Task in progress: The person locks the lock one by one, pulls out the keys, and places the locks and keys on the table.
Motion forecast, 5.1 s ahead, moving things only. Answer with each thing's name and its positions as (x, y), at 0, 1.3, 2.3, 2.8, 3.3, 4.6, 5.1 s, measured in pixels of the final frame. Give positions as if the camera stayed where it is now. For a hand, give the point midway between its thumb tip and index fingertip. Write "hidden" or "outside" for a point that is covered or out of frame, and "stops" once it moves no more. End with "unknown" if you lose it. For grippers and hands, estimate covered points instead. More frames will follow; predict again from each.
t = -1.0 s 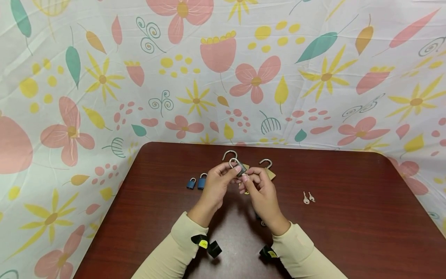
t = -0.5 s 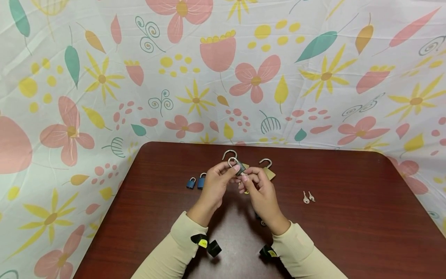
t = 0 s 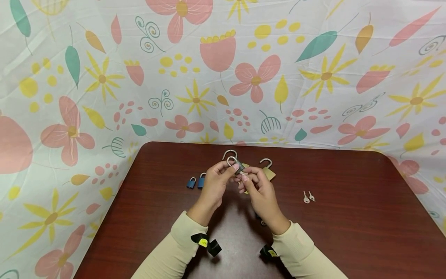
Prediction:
small black padlock: (237, 165) (224, 160) (186, 170) (183, 178) stops
small silver key: (242, 174) (246, 173) (280, 173) (293, 172) (310, 175) (320, 192) (319, 194)
left hand: (245, 165) (231, 158) (194, 167) (190, 177) (190, 178) (190, 176) (218, 182)
right hand: (250, 174) (255, 175) (289, 175) (303, 175) (319, 178) (329, 193) (328, 195)

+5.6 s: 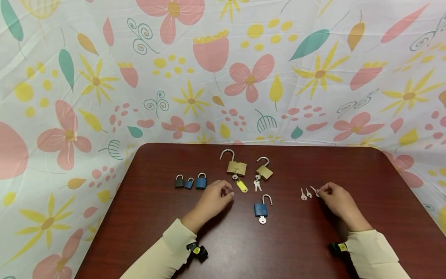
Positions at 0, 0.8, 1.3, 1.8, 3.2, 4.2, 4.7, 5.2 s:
blue padlock: (261, 209) (262, 209) (261, 207) (262, 207) (249, 180) (253, 181) stops
round-headed silver key: (262, 220) (262, 220) (263, 221) (262, 220) (249, 191) stops
left hand: (240, 193) (265, 205) (271, 210) (270, 209) (258, 179) (261, 179) stops
right hand: (326, 191) (328, 188) (319, 180) (303, 175) (264, 168) (256, 163) (262, 161) (262, 164)

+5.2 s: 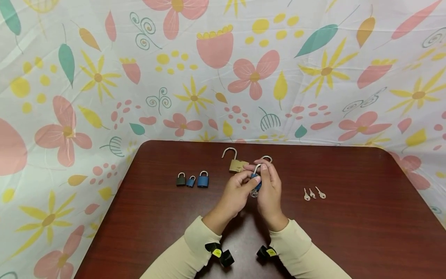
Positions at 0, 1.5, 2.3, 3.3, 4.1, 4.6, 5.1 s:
blue padlock: (256, 181) (242, 165) (241, 164) (238, 163) (233, 160) (233, 160) (223, 162)
round-headed silver key: (254, 192) (250, 171) (247, 172) (245, 170) (245, 167) (246, 165) (254, 164)
left hand: (268, 179) (250, 163) (248, 162) (245, 161) (239, 158) (241, 156) (232, 156)
right hand: (266, 163) (261, 164) (256, 168) (254, 168) (253, 167) (256, 166) (263, 166)

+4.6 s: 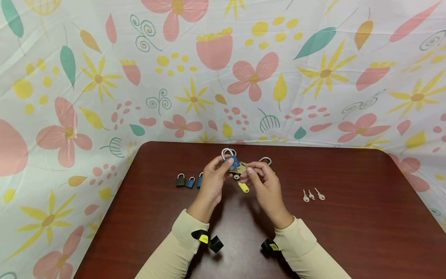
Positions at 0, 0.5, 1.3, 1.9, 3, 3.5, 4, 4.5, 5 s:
blue padlock: (232, 161) (223, 163) (197, 165) (179, 173) (169, 182) stops
round-headed silver key: (245, 166) (253, 165) (266, 167) (273, 170) (282, 174) (290, 174) (297, 175) (304, 176) (311, 178)
left hand: (240, 158) (231, 157) (203, 159) (186, 171) (175, 177) (175, 178) (176, 180) (177, 172) (187, 167)
right hand: (255, 168) (262, 168) (275, 169) (281, 172) (290, 177) (298, 176) (305, 177) (312, 179) (320, 180)

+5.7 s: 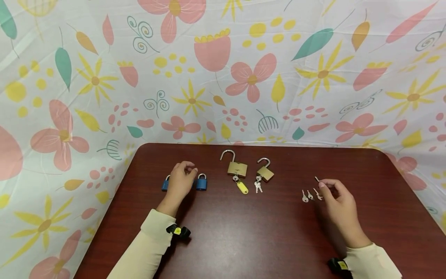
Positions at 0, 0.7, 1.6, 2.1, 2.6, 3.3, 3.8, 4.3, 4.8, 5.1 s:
round-headed silver key: (318, 181) (327, 183) (328, 192) (328, 194) (327, 194) (326, 194) (325, 194) (326, 194) (329, 197) (329, 197)
left hand: (203, 167) (217, 167) (232, 172) (239, 173) (240, 170) (242, 168) (243, 169) (243, 171) (240, 168) (240, 170)
right hand: (327, 183) (337, 185) (336, 192) (337, 195) (336, 196) (334, 195) (335, 195) (335, 193) (340, 189) (341, 188)

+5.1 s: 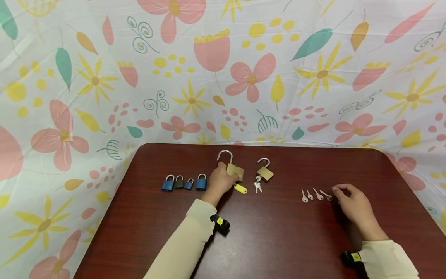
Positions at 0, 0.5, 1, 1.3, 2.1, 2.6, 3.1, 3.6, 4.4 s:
large brass padlock: (236, 172) (235, 173) (233, 171) (232, 170) (241, 169) (246, 171) (249, 174) (252, 175) (260, 181)
key with yellow tag: (240, 188) (238, 188) (237, 187) (235, 186) (236, 185) (242, 188) (246, 192) (247, 193) (252, 200)
left hand: (239, 170) (242, 174) (241, 170) (240, 170) (249, 169) (254, 171) (259, 173) (263, 173) (270, 181)
right hand: (340, 187) (326, 183) (308, 179) (297, 175) (275, 169) (264, 159) (258, 155) (257, 151) (265, 148)

